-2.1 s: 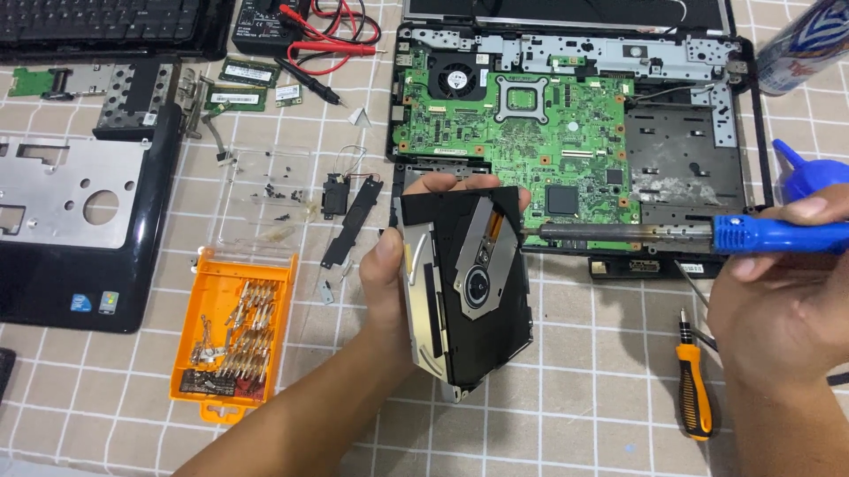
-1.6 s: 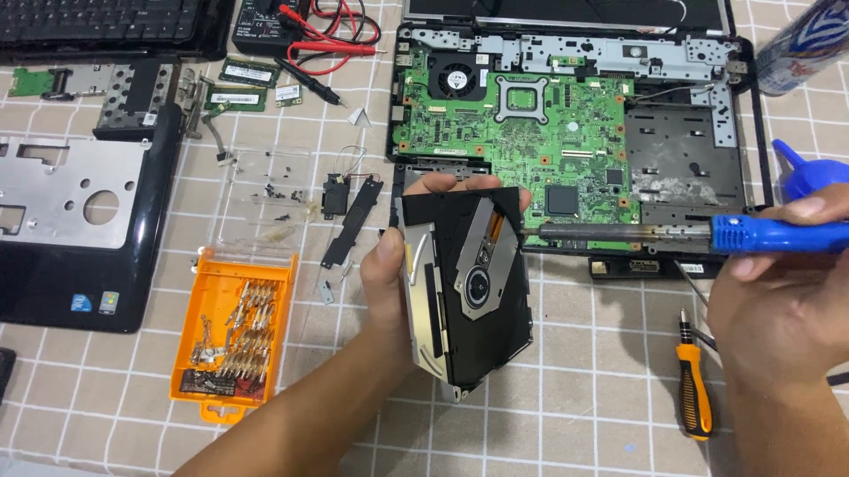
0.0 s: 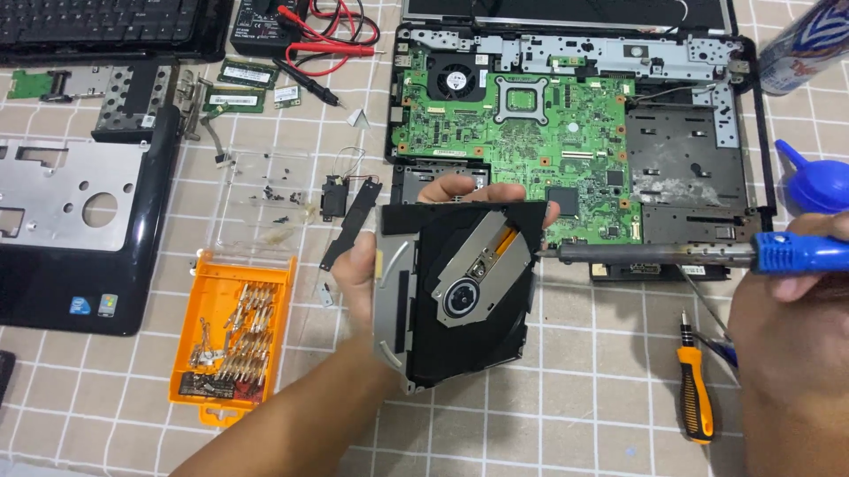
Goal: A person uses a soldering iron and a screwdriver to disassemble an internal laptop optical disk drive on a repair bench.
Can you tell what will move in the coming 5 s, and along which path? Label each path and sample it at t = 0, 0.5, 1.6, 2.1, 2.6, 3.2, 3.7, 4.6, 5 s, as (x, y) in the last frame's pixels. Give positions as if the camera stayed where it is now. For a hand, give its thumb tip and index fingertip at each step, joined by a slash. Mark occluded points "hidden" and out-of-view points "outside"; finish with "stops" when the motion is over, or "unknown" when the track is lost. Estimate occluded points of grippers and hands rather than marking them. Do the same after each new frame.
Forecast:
black and silver optical disk drive: (458, 291) (463, 295) (469, 295) (448, 284) (482, 332) (516, 393) (520, 352) (498, 270) (498, 269)
blue-handled soldering iron: (759, 253) (757, 250) (752, 249) outside outside outside outside outside outside
left hand: (374, 241)/(465, 188) (388, 248)/(470, 190) (403, 254)/(472, 190) (351, 205)/(451, 172) (405, 239)/(511, 232) (447, 304)/(534, 255) (460, 248)/(532, 240) (436, 198)/(478, 221) (446, 224)/(453, 220)
right hand: (814, 212)/(792, 279) outside/(828, 241) outside/(828, 238) unknown

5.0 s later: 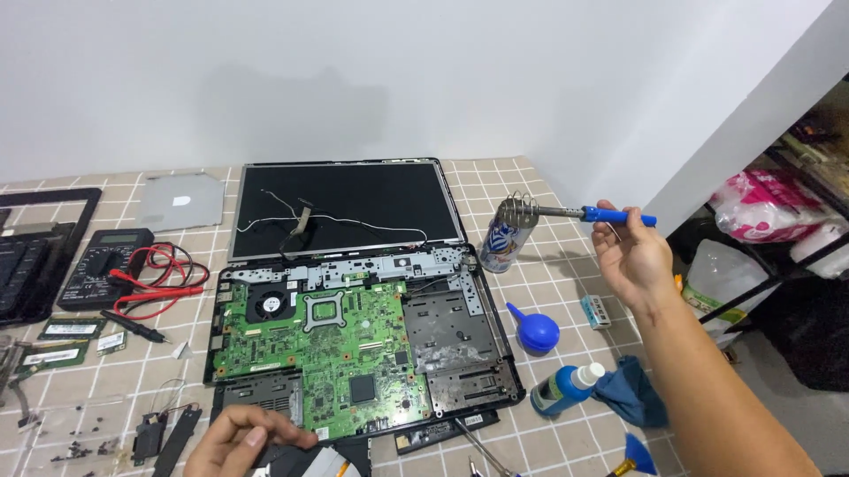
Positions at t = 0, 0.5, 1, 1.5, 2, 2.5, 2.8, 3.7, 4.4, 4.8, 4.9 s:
black and silver optical disk drive: (318, 464) (339, 466) (344, 464) (343, 463) (347, 459) (351, 459) outside outside outside outside outside
blue-handled soldering iron: (584, 215) (570, 217) (571, 215) (547, 211) (546, 212) (549, 212) (549, 212) hidden hidden hidden hidden
orange and black precision screwdriver: (474, 470) (474, 470) (474, 470) (474, 470) (474, 470) (474, 470) (474, 470) (474, 470) outside outside outside
blue-handled screwdriver: (501, 466) (501, 466) (501, 466) (501, 466) (501, 466) (501, 466) (501, 466) (541, 475) (498, 472) stops
left hand: (263, 432)/(270, 427) (290, 444)/(303, 440) (287, 444)/(303, 438) (287, 445)/(302, 439) (283, 450)/(295, 430) (300, 453)/(303, 433) (323, 454)/(323, 455) outside outside outside/(356, 463) outside/(360, 465)
right hand: (636, 210)/(625, 212) (618, 219)/(609, 216) (623, 218)/(622, 214) (597, 215)/(592, 208) (595, 210)/(579, 214) (591, 238)/(581, 237) (693, 318)/(688, 304) outside outside outside outside

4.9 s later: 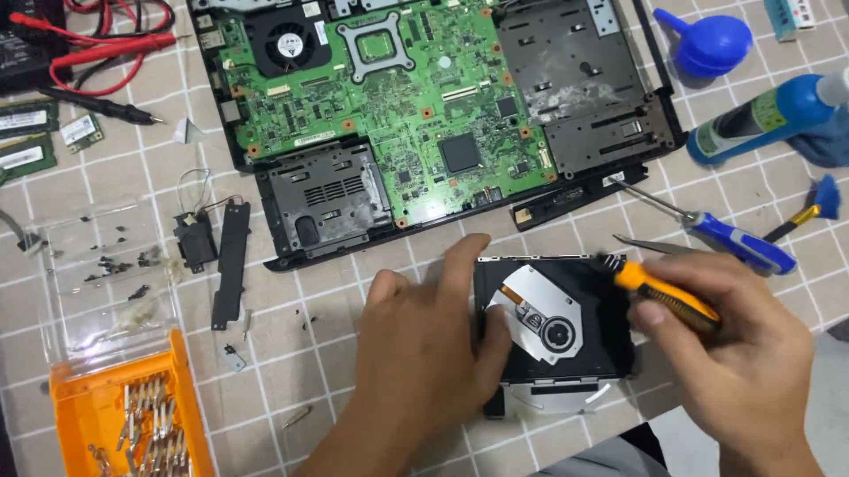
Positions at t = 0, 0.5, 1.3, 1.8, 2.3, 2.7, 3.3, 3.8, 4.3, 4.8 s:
orange and black precision screwdriver: (659, 291) (622, 293) (625, 276) (635, 304) (574, 269) (394, 354) (353, 347) (357, 386) (408, 380) (647, 263)
small metal screwdriver bit: (598, 224) (540, 273) (524, 269) (536, 295) (334, 268) (253, 376) hidden hidden hidden (251, 391)
small metal screwdriver bit: (299, 416) (299, 416) (299, 416) (299, 416) (299, 416) (299, 416) (254, 456) (237, 476) (310, 431) (615, 204)
left hand: (497, 310)/(485, 244) (505, 282)/(501, 258) (504, 280)/(510, 271) (528, 304)/(515, 259) (373, 302)/(371, 298) (205, 412)/(211, 415) outside outside outside (458, 332)/(464, 291)
right hand: (642, 301)/(652, 272) (588, 281)/(603, 274) (603, 270)/(602, 267) (609, 309)/(615, 287) (556, 303)/(538, 277) (351, 428)/(305, 410) (267, 461)/(268, 443) outside/(266, 463) outside/(321, 449) (650, 283)/(648, 252)

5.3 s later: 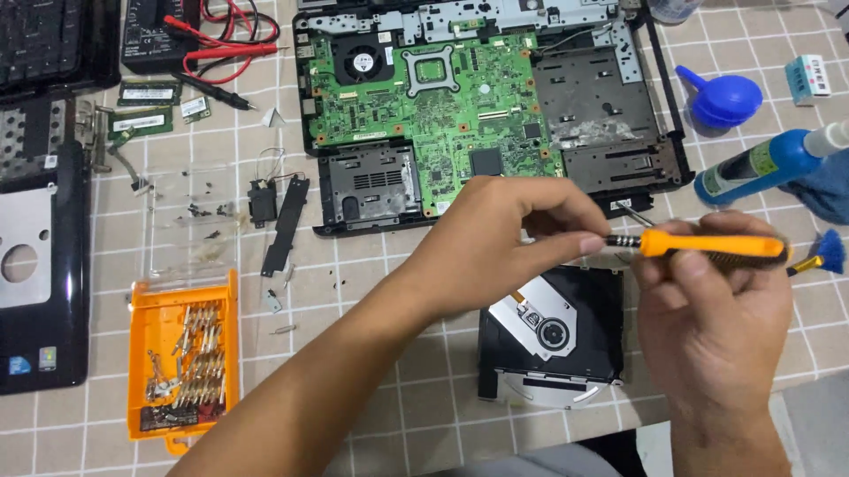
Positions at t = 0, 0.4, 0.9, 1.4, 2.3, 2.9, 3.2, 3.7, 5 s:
black and silver optical disk drive: (552, 331) (552, 331) (552, 323) (551, 320) (554, 323) (547, 320) (549, 324) (548, 324) (570, 314)
orange and black precision screwdriver: (692, 245) (662, 218) (610, 226) (610, 224) (610, 259) (606, 261) (608, 259) (676, 265) (562, 376)
small metal screwdriver bit: (597, 241) (573, 240) (538, 261) (535, 268) (537, 269) (524, 268) (526, 270) (604, 259) (526, 329)
left hand: (598, 242)/(605, 239) (515, 246)/(526, 221) (503, 279)/(515, 268) (499, 278)/(518, 266) (501, 280)/(519, 266) (500, 265)/(498, 258) (496, 275)/(496, 254) (496, 278)/(502, 257) (504, 310)/(519, 297)
right hand: (673, 255)/(704, 222) (640, 221)/(672, 203) (590, 234)/(638, 205) (587, 231)/(631, 199) (590, 262)/(639, 246) (588, 267)/(640, 246) (590, 263)/(642, 245) (658, 261)/(716, 261) (545, 360)/(557, 357)

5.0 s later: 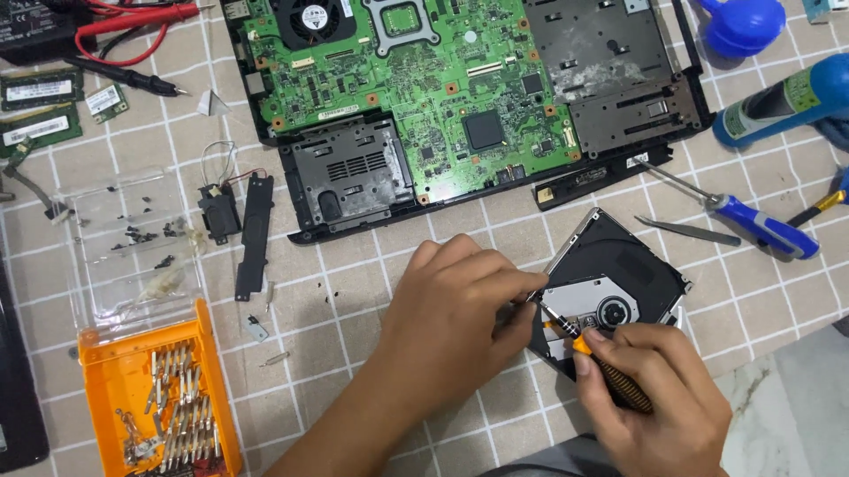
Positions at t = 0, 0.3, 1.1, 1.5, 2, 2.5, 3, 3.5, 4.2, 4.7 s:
orange and black precision screwdriver: (604, 368) (589, 366) (593, 366) (592, 364) (595, 363) (598, 367) (592, 361) stops
left hand: (531, 305)/(546, 287) (557, 341)/(545, 285) (567, 335)/(547, 281) (568, 331)/(546, 282) (569, 330)/(546, 280) (571, 337)/(547, 280) (567, 331)/(545, 281) stops
right hand: (583, 353)/(594, 347) (574, 357)/(582, 344) (580, 353)/(593, 354) (577, 349)/(584, 349) (581, 348)/(587, 348) (584, 354)/(593, 356) (575, 345)/(582, 353) stops

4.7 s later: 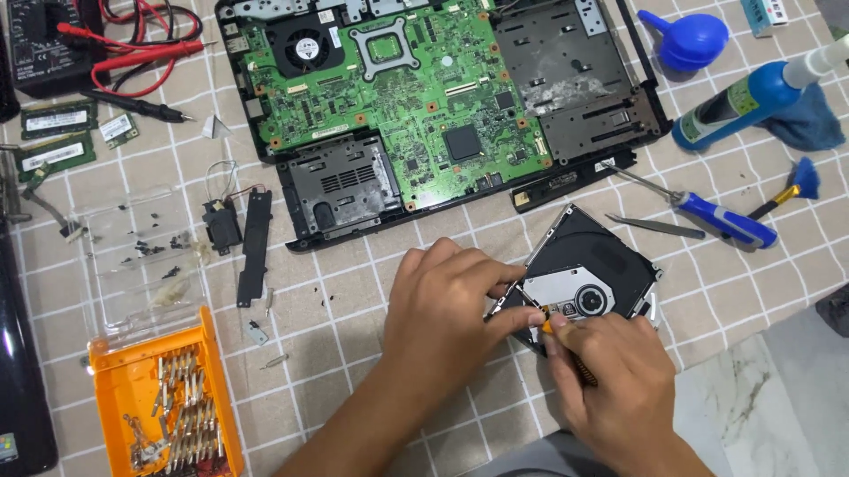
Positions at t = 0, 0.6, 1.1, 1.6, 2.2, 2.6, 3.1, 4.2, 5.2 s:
black and silver optical disk drive: (581, 289) (580, 289) (580, 289) (581, 288) (583, 292) (560, 322) stops
orange and black precision screwdriver: (564, 347) (566, 347) (568, 348) (563, 341) (615, 326) (640, 259) (620, 256) (584, 296) (576, 303)
small metal screwdriver bit: (528, 297) (528, 296) (529, 296) (528, 292) (552, 283) (556, 243) (534, 263) (516, 268) (516, 267)
left hand: (540, 321)/(521, 276) (541, 321)/(520, 276) (542, 321)/(519, 276) (541, 318)/(521, 277) (541, 317)/(517, 273) (505, 295)/(509, 249) (513, 288)/(503, 257) stops
right hand: (549, 332)/(559, 343) (550, 333)/(561, 346) (551, 334)/(561, 343) (550, 332)/(559, 338) (590, 331)/(607, 302) (621, 270)/(643, 238) (607, 263)/(676, 229) (565, 303)/(610, 316) (556, 311)/(589, 327)

